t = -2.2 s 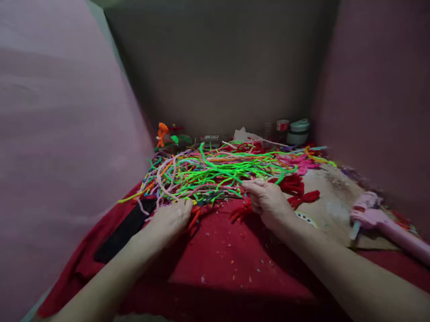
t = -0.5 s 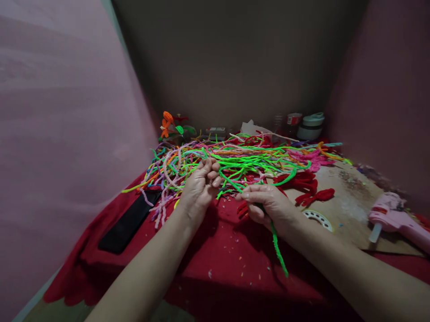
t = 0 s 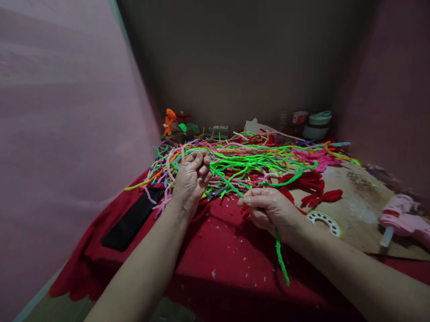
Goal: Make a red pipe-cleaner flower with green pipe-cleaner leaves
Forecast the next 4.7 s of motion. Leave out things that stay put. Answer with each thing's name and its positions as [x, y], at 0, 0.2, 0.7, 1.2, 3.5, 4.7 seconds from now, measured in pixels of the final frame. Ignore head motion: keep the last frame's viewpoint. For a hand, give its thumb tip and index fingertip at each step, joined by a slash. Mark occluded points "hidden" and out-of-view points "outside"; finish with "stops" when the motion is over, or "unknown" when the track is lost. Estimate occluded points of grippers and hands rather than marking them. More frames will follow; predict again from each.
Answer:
green pipe cleaner: [242, 196] [240, 197] [243, 192] [250, 189] [270, 176] [271, 167]
left hand: [205, 153]/[203, 156] [203, 154]/[200, 156] [188, 151]/[187, 150] [193, 205]/[194, 210] [191, 208]/[193, 211] [261, 173]/[258, 173]
right hand: [242, 201]/[242, 204] [241, 202]/[243, 206] [245, 195]/[243, 199] [252, 191]/[247, 194] [268, 169]/[265, 172] [265, 167]/[266, 178]

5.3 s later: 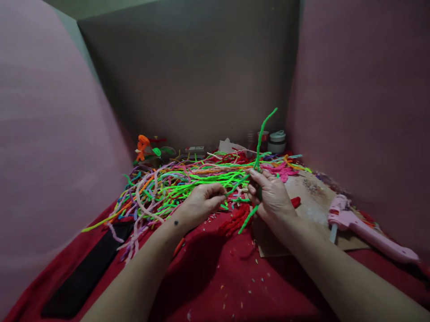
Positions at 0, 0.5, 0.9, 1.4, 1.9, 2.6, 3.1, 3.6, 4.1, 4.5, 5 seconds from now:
green pipe cleaner: [257, 168] [264, 167] [267, 168] [277, 164] [284, 162] [283, 159] [270, 167] [255, 174] [262, 177] [270, 172] [247, 188]
green pipe cleaner: [236, 187] [238, 183] [234, 182] [233, 183] [231, 185] [232, 180] [230, 183] [248, 179] [250, 183] [254, 176] [238, 186]
left hand: [227, 200]/[227, 204] [224, 196]/[219, 203] [216, 192]/[210, 198] [218, 192]/[213, 199] [214, 194]/[206, 201] [205, 190]/[195, 196] [203, 190]/[197, 196] [213, 193]/[208, 202] [208, 193]/[200, 202] [196, 178]/[194, 181] [226, 188]/[230, 188]
right hand: [250, 170]/[255, 174] [254, 169]/[265, 171] [256, 169]/[265, 173] [265, 164]/[271, 165] [272, 163]/[273, 161] [271, 159]/[270, 160] unknown

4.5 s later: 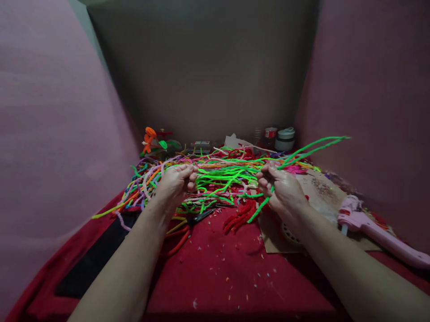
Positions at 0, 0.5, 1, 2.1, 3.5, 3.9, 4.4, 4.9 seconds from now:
green pipe cleaner: [279, 168] [256, 183] [243, 190] [237, 191] [238, 186] [237, 187] [229, 197] [219, 198]
green pipe cleaner: [262, 172] [245, 181] [231, 186] [231, 186] [232, 186] [232, 187] [227, 197] [217, 196]
left hand: [203, 171]/[201, 174] [234, 182]/[237, 183] [236, 187]/[240, 184] [234, 188]/[231, 186] [231, 185]/[230, 185] [234, 188]/[231, 189] [234, 189]/[231, 196] [209, 168]/[207, 176]
right hand: [265, 164]/[264, 171] [238, 188]/[239, 193] [236, 183]/[232, 206] [233, 185]/[234, 206] [233, 188]/[236, 201] [235, 189]/[237, 204] [231, 204]/[229, 215] [224, 205]/[221, 214]

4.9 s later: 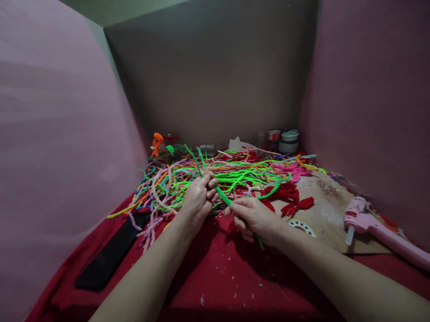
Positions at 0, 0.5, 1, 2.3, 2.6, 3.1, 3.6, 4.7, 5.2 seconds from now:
green pipe cleaner: [224, 199] [213, 196] [216, 201] [231, 195] [234, 195] [227, 195] [236, 196] [234, 197] [240, 192]
green pipe cleaner: [222, 197] [211, 195] [214, 200] [229, 194] [233, 194] [225, 194] [234, 194] [232, 195] [238, 192]
left hand: [215, 170]/[212, 177] [197, 164]/[196, 171] [204, 167]/[202, 173] [230, 183]/[228, 184] [234, 185]/[229, 188] [210, 168]/[208, 171] [235, 187]/[232, 191] [216, 172]/[211, 177] [234, 192]/[237, 187]
right hand: [229, 205]/[226, 214] [224, 217]/[221, 223] [230, 218]/[219, 222] [232, 200]/[229, 206] [234, 196]/[232, 201] [231, 201]/[229, 208] [235, 195]/[232, 201] [236, 201]/[238, 205] [247, 200]/[249, 209]

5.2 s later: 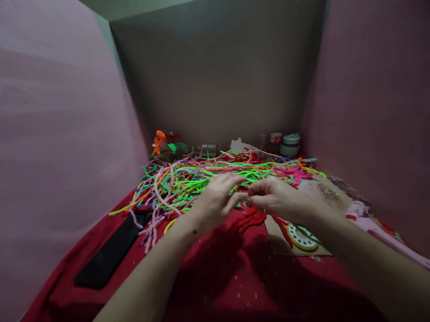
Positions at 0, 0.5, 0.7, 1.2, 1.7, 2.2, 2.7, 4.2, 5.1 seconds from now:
green pipe cleaner: [247, 192] [238, 186] [240, 190] [242, 194] [238, 195] [247, 190] [245, 193] [240, 189] [234, 201]
green pipe cleaner: [245, 192] [238, 184] [239, 188] [241, 191] [236, 193] [244, 189] [241, 194] [241, 189] [233, 198]
left hand: [241, 192]/[244, 188] [243, 182]/[245, 190] [248, 188]/[251, 196] [243, 183]/[241, 188] [237, 182]/[232, 187] [243, 192]/[245, 190] [241, 193]/[242, 192] [243, 196]/[237, 205] [231, 194]/[224, 200]
right hand: [254, 201]/[256, 210] [254, 174]/[250, 185] [241, 184]/[237, 199] [236, 188]/[236, 194] [235, 194]/[238, 198] [244, 192]/[247, 193] [244, 194]/[248, 196] [244, 200]/[245, 201] [239, 217]/[249, 223]

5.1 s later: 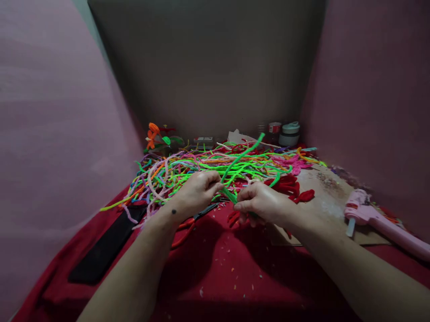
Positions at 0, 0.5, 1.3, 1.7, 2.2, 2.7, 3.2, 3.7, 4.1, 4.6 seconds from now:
green pipe cleaner: [228, 192] [231, 201] [234, 212] [244, 212] [234, 213] [239, 213] [233, 212] [234, 210] [228, 199] [228, 195]
green pipe cleaner: [227, 190] [233, 198] [238, 214] [247, 214] [243, 213] [241, 213] [240, 212] [239, 210] [234, 197] [231, 195]
left hand: [225, 185]/[217, 192] [226, 191]/[220, 199] [228, 185]/[225, 193] [230, 183]/[228, 189] [234, 180]/[230, 185] [234, 180]/[226, 190] [232, 182]/[223, 188] [229, 182]/[222, 188] [230, 177]/[223, 184] [229, 177]/[222, 185]
right hand: [234, 208]/[244, 214] [234, 185]/[223, 182] [231, 190]/[235, 202] [229, 194]/[231, 201] [228, 196]/[231, 204] [227, 200]/[228, 206] [229, 202]/[238, 200] [229, 204]/[231, 205] [225, 210]/[223, 209] [225, 205]/[225, 209]

